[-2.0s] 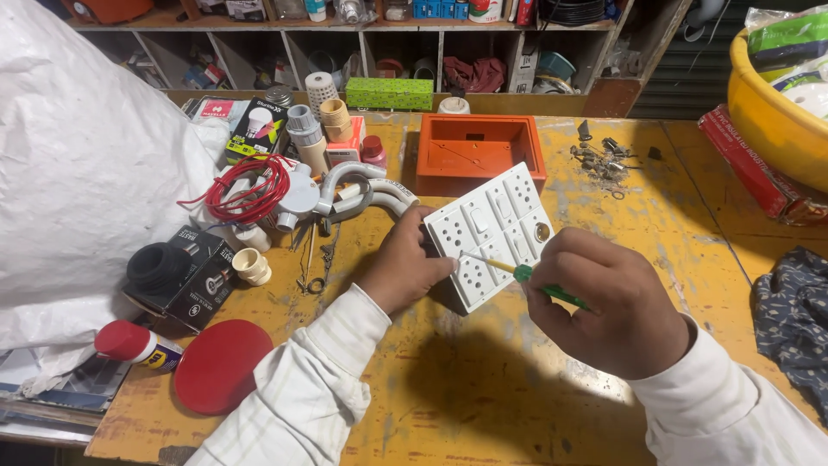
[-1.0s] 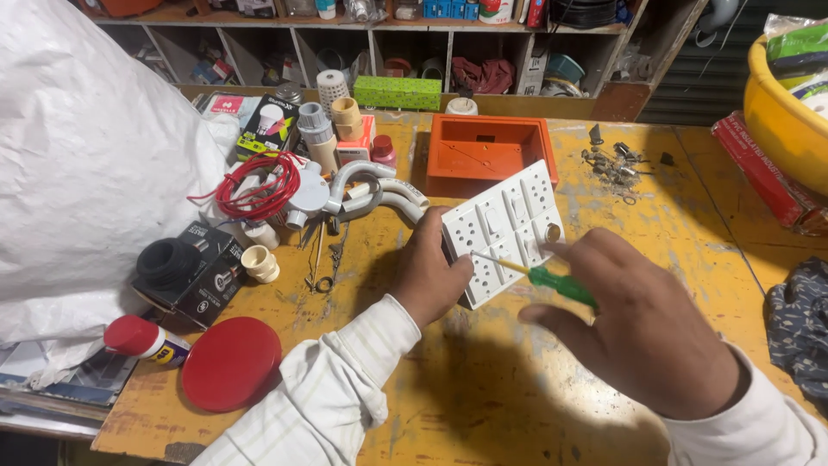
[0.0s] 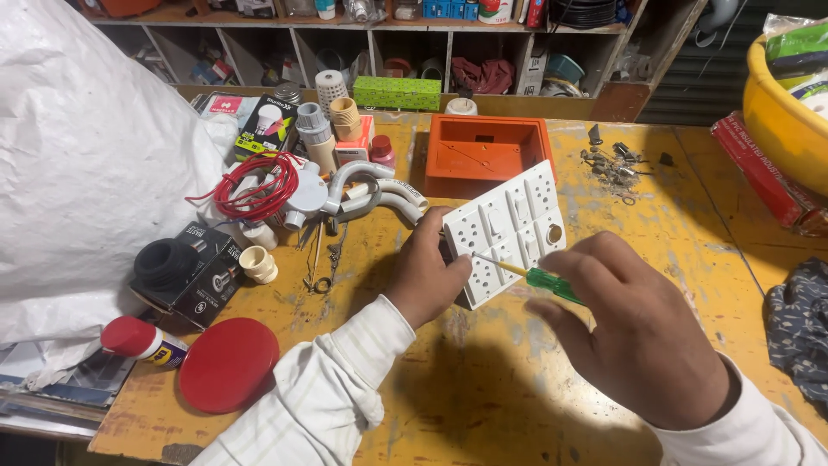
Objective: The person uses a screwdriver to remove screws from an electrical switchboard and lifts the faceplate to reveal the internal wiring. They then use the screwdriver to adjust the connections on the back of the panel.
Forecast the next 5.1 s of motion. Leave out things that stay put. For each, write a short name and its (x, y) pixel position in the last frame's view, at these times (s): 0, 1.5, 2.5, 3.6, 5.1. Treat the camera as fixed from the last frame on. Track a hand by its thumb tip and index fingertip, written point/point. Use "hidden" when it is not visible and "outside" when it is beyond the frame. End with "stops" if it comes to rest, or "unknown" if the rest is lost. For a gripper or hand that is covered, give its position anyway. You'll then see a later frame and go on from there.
white switchboard panel: (505, 233) (499, 235) (496, 257) (460, 275) (462, 284)
green-handled screwdriver: (536, 277) (536, 281) (540, 225) (524, 243) (557, 260)
left hand: (465, 256)/(459, 217) (451, 224)/(461, 217) (442, 217)/(450, 213) (443, 234)/(447, 220) (435, 245)/(441, 239)
right hand: (535, 308)/(548, 271) (541, 303)/(556, 281) (550, 251)/(549, 233) (541, 262)/(526, 250) (575, 286)/(571, 269)

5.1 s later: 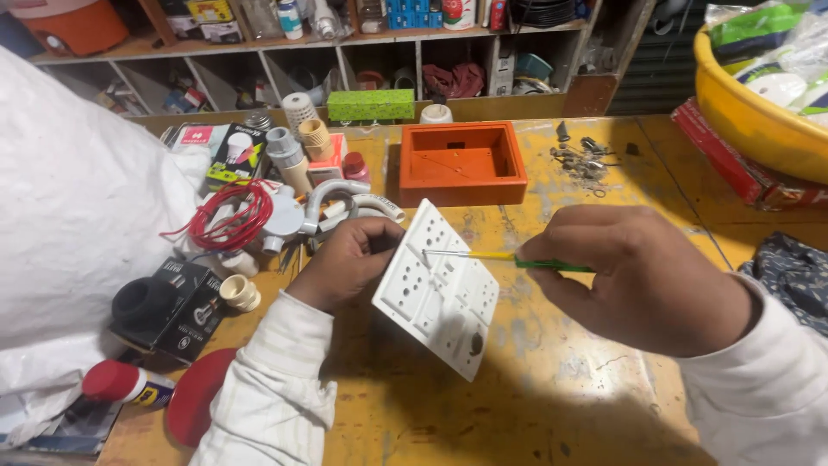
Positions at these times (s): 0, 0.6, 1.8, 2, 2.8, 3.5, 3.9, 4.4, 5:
white switchboard panel: (437, 290) (443, 290) (467, 303) stops
green-handled screwdriver: (517, 259) (510, 228) (507, 228) (503, 229) (509, 230) (513, 228) (510, 231) (511, 226) (512, 223)
left hand: (407, 254)/(413, 247) (408, 252)/(419, 253) (423, 262)/(427, 251) (426, 262)/(437, 250) (428, 261)/(448, 242) (431, 261)/(448, 239) stops
right hand: (537, 283)/(531, 267) (525, 243)/(523, 204) (530, 229)/(532, 193) (525, 230)/(529, 200) (536, 238)/(535, 199) (529, 228)/(536, 190) (530, 236)/(533, 203) (530, 231)/(536, 190) (532, 227)/(535, 186)

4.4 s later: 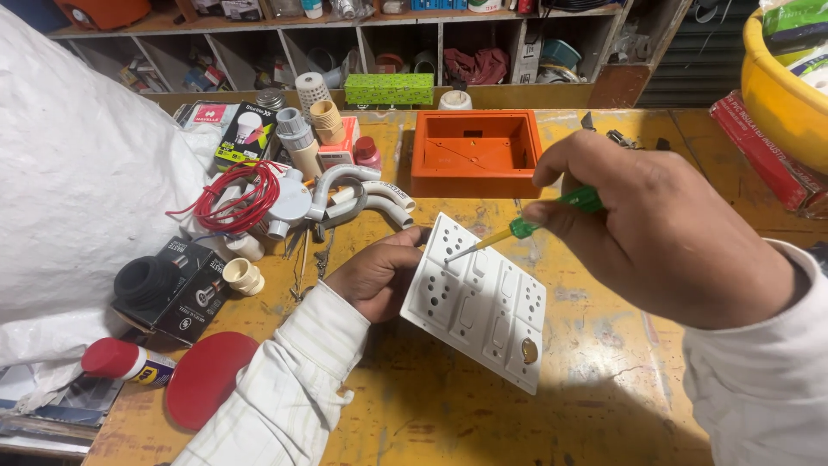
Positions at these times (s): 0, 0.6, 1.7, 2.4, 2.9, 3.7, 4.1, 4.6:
white switchboard panel: (475, 302) (478, 300) (482, 304) (487, 305) stops
green-handled screwdriver: (523, 227) (524, 223) (525, 225) (582, 100) (541, 235) stops
left hand: (436, 258)/(461, 231) (437, 256)/(459, 230) (441, 260)/(460, 233) (446, 263)/(465, 234) (456, 264)/(469, 255) (459, 252)/(463, 243) stops
right hand: (544, 233)/(552, 188) (547, 229)/(552, 183) (543, 221)/(550, 187) (597, 151)/(626, 131) (503, 254)/(498, 221) (504, 251)/(508, 235) stops

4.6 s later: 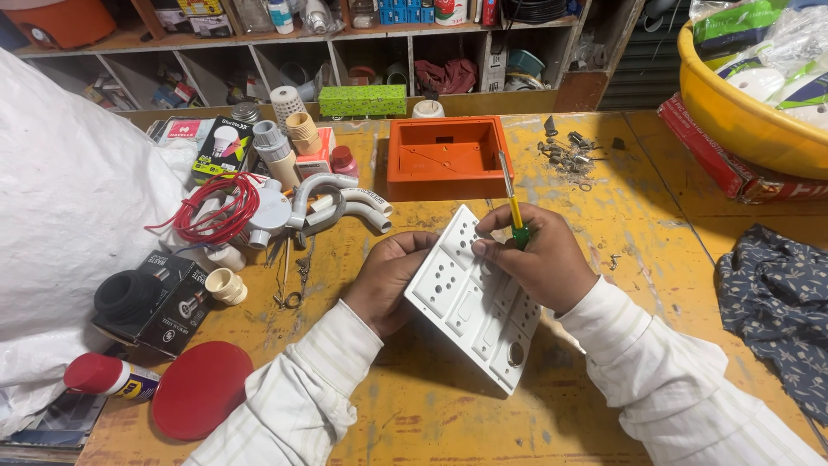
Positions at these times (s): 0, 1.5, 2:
white switchboard panel: (474, 299) (488, 282) (482, 275)
green-handled screwdriver: (519, 227) (545, 214) (542, 217)
left hand: (439, 248)/(446, 245) (449, 267)/(467, 256) (447, 256)/(470, 245)
right hand: (478, 247)/(482, 236) (504, 232)/(511, 222) (504, 230)/(508, 225)

